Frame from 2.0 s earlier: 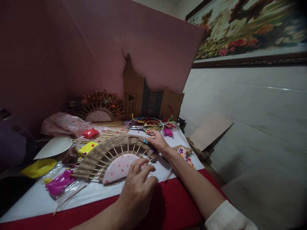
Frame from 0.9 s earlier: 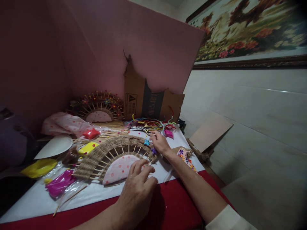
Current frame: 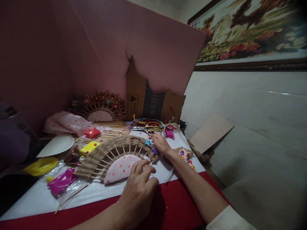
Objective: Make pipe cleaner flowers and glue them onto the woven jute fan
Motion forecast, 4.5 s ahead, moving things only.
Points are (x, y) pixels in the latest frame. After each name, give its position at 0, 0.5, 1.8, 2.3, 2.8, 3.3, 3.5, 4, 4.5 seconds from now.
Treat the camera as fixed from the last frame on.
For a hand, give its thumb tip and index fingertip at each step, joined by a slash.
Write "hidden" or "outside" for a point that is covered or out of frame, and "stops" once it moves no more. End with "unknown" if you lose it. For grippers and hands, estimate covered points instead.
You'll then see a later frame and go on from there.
right hand: (149, 134)/(150, 139) (147, 134)/(149, 143) (155, 129)/(155, 133) (148, 136)/(144, 138) (151, 134)/(148, 134) (150, 136)/(150, 138) (155, 133)/(153, 139) (156, 134)/(154, 135) (160, 134)/(158, 131)

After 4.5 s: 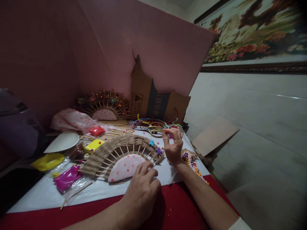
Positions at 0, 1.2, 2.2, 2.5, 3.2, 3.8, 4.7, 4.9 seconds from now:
left hand: (159, 183)/(159, 188) (150, 137)/(152, 139) (152, 138)/(150, 140) (152, 138)/(152, 140) (151, 138)/(153, 140) (152, 139)/(153, 141) (150, 138)/(150, 140) (146, 131)/(148, 133)
right hand: (165, 134)/(163, 132) (155, 139)/(153, 140) (156, 140)/(153, 140) (156, 141)/(152, 139) (154, 143)/(152, 139) (153, 144)/(153, 138) (152, 143)/(153, 138) (153, 141)/(152, 138)

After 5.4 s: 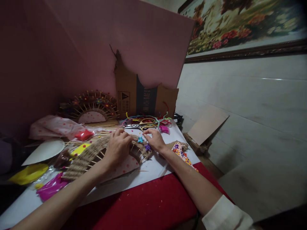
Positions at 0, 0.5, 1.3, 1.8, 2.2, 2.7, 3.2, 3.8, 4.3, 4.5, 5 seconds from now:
left hand: (132, 140)/(135, 141) (135, 141)/(139, 138) (134, 140)/(139, 138) (133, 139)/(138, 137) (133, 139)/(139, 138) (133, 140)/(138, 140) (125, 143)/(133, 140) (140, 147)/(141, 143) (140, 147)/(141, 143) (136, 144)/(138, 141) (133, 163)/(136, 158)
right hand: (145, 135)/(143, 136) (145, 135)/(144, 135) (144, 138)/(141, 138) (143, 136)/(141, 134) (140, 140)/(141, 135) (140, 139)/(142, 133) (142, 135)/(142, 134) (139, 136)/(143, 135) (143, 134)/(143, 135) stops

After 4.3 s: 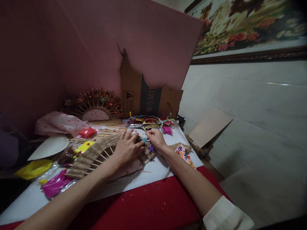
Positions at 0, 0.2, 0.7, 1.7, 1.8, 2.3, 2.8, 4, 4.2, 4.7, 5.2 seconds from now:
left hand: (143, 147)/(144, 143) (140, 144)/(142, 140) (137, 163)/(140, 158) (133, 164)/(136, 163) (132, 164)/(136, 163) (133, 164)/(136, 164) (133, 165)/(136, 164) (125, 161)/(130, 157) (125, 163)/(128, 165) (125, 159)/(122, 163) (128, 159)/(123, 164)
right hand: (147, 135)/(146, 135) (147, 135)/(147, 134) (149, 134)/(148, 134) (151, 144)/(150, 136) (152, 148)/(149, 139) (152, 150)/(148, 141) (151, 138)/(152, 137) (143, 143)/(144, 148) (129, 160)/(131, 162) (125, 156)/(127, 161) (126, 163)/(128, 166)

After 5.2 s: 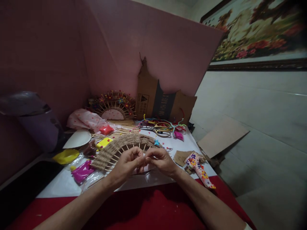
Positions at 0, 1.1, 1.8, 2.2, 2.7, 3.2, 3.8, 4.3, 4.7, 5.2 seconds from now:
mint green pipe cleaner: (175, 126) (175, 126) (175, 126) (175, 126) (169, 121) (168, 115) (167, 111) stops
left hand: (147, 157)/(142, 161) (147, 155)/(142, 160) (154, 174)/(149, 182) (153, 181)/(152, 188) (154, 187)/(151, 189) (156, 190)/(151, 189) (160, 195)/(151, 188) (155, 190)/(152, 186) (154, 186)/(151, 188) (153, 185)/(150, 187)
right hand: (145, 160)/(146, 163) (162, 145)/(158, 147) (195, 116)/(187, 117) (173, 118)/(172, 119) (168, 121)/(171, 121) (172, 117)/(171, 116) (144, 120)/(143, 120) (150, 113)/(149, 113) (167, 127)/(169, 126) (167, 125)/(168, 125)

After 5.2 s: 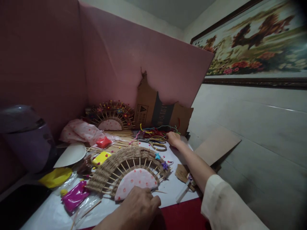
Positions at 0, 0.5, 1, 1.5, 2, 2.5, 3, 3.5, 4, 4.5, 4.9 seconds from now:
yellow pipe cleaner: (160, 137) (178, 116) (159, 146) (143, 174) (161, 135) (158, 144) stops
mint green pipe cleaner: (172, 128) (172, 128) (172, 128) (172, 128) (172, 128) (178, 135) (178, 119) (172, 138) (169, 130) (167, 128) (177, 134)
left hand: (158, 208)/(154, 211) (155, 207)/(154, 210) (150, 172)/(150, 169) (137, 158)/(138, 166) (139, 160)/(139, 157) (141, 165)/(142, 162) (142, 166)/(143, 164) (142, 168)/(144, 166) (143, 169)/(145, 167) (143, 170)/(145, 168) (144, 171)/(144, 169)
right hand: (166, 136)/(168, 136) (179, 118)/(178, 119) (161, 150)/(162, 151) (146, 183)/(149, 186) (169, 138)/(167, 139) (177, 137)/(178, 137) (181, 125)/(179, 124) (167, 132)/(168, 132) (167, 130)/(166, 132) (164, 127)/(162, 129) (165, 123)/(164, 126)

